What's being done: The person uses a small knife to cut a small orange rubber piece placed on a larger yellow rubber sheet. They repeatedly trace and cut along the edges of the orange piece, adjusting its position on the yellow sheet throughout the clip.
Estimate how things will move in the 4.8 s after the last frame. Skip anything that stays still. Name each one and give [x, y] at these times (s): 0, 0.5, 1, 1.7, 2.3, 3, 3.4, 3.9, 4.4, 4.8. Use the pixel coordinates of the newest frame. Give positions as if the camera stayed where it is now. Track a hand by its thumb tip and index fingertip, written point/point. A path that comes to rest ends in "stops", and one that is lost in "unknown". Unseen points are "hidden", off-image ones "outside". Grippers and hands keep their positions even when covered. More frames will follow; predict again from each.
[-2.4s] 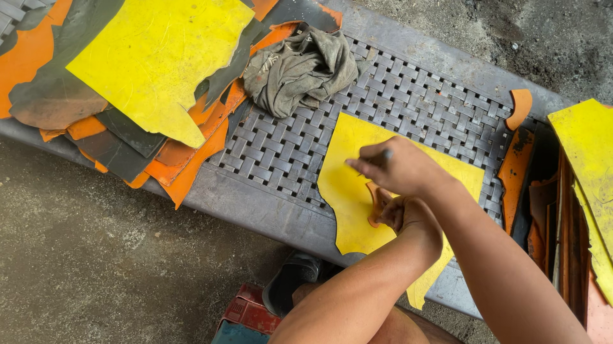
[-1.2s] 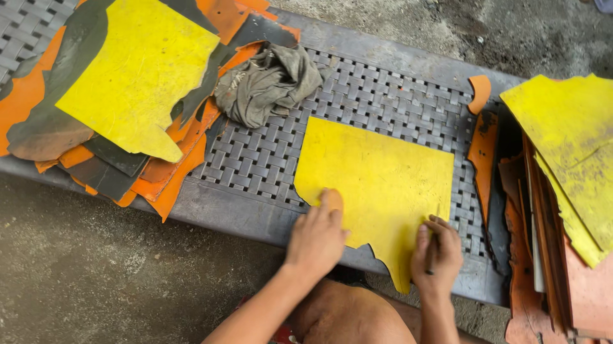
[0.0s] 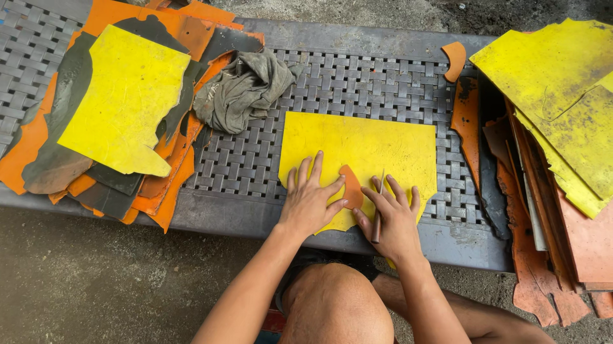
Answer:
small curved orange rubber template: [351, 187] [358, 181] [358, 180] [356, 180] [357, 180] [358, 174] [362, 178] [361, 177] [361, 179] [364, 194]
small thin knife with brown handle: [378, 210] [378, 208] [378, 206] [378, 206] [377, 205] [375, 205] [412, 179] [395, 169] [380, 224] [387, 234]
left hand: [346, 205]/[343, 179] [350, 193]/[353, 173] [350, 192]/[353, 174] [343, 189]/[353, 174] [334, 188]/[353, 174] [352, 193]/[354, 173] [351, 196]/[350, 194] [350, 196]/[348, 193] [351, 190]/[349, 187] [352, 190]/[351, 187]
right hand: [358, 212]/[366, 192] [355, 205]/[362, 189] [355, 204]/[362, 189] [358, 204]/[362, 188] [358, 204]/[362, 188] [358, 206]/[362, 188] [397, 163]/[384, 165] [382, 157]/[373, 166] [371, 205]/[373, 211] [375, 216]/[365, 218]

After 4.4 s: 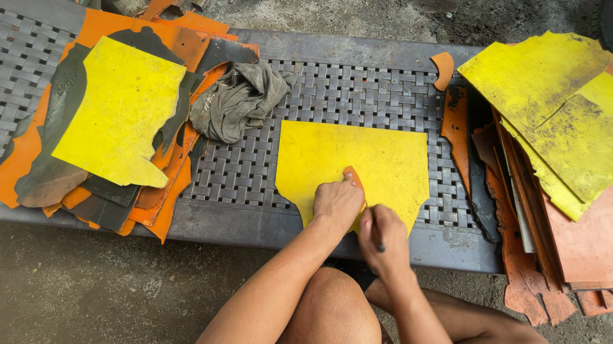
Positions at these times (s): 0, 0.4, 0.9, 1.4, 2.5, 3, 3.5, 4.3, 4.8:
small curved orange rubber template: [356, 186] [360, 202] [352, 192] [345, 182] [351, 195] [349, 199] [352, 190] [348, 189] [320, 209]
small thin knife with brown handle: [375, 231] [383, 240] [375, 238] [440, 182] [348, 162] [326, 172] [354, 137] [401, 149] [415, 224]
left hand: [347, 198]/[344, 195] [348, 198]/[347, 195] [352, 193]/[353, 191] [363, 197]/[363, 196] [370, 199]/[366, 190] [373, 195]/[368, 182] [363, 199]/[359, 177] [365, 205]/[357, 186] [326, 229]/[312, 210]
right hand: [367, 213]/[369, 218] [371, 223]/[361, 225] [356, 218]/[352, 222] [417, 161]/[416, 170] [333, 172]/[344, 182] [317, 173]/[330, 172] [336, 137]/[344, 149] [387, 133]/[382, 149] [407, 217]/[413, 208]

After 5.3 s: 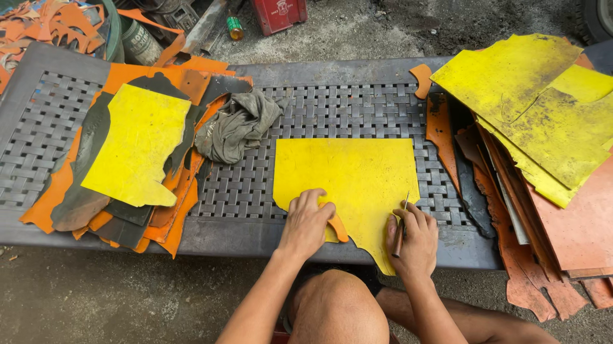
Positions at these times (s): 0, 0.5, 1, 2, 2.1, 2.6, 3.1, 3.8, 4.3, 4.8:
small curved orange rubber template: [336, 224] [364, 198] stops
small thin knife with brown handle: [400, 228] [387, 229] [390, 221] stops
left hand: [321, 217]/[328, 213] [360, 216]/[357, 195] [362, 207]/[362, 187] [359, 205]/[362, 188] [359, 206]/[361, 188] [358, 205]/[361, 188] [354, 205]/[361, 187] [344, 205]/[360, 187] stops
right hand: [393, 219]/[397, 211] [371, 223]/[377, 206] [368, 221]/[373, 202] [362, 220]/[370, 203] [362, 220]/[370, 203] [362, 221]/[370, 204] [362, 220]/[370, 204] [360, 223]/[372, 209] stops

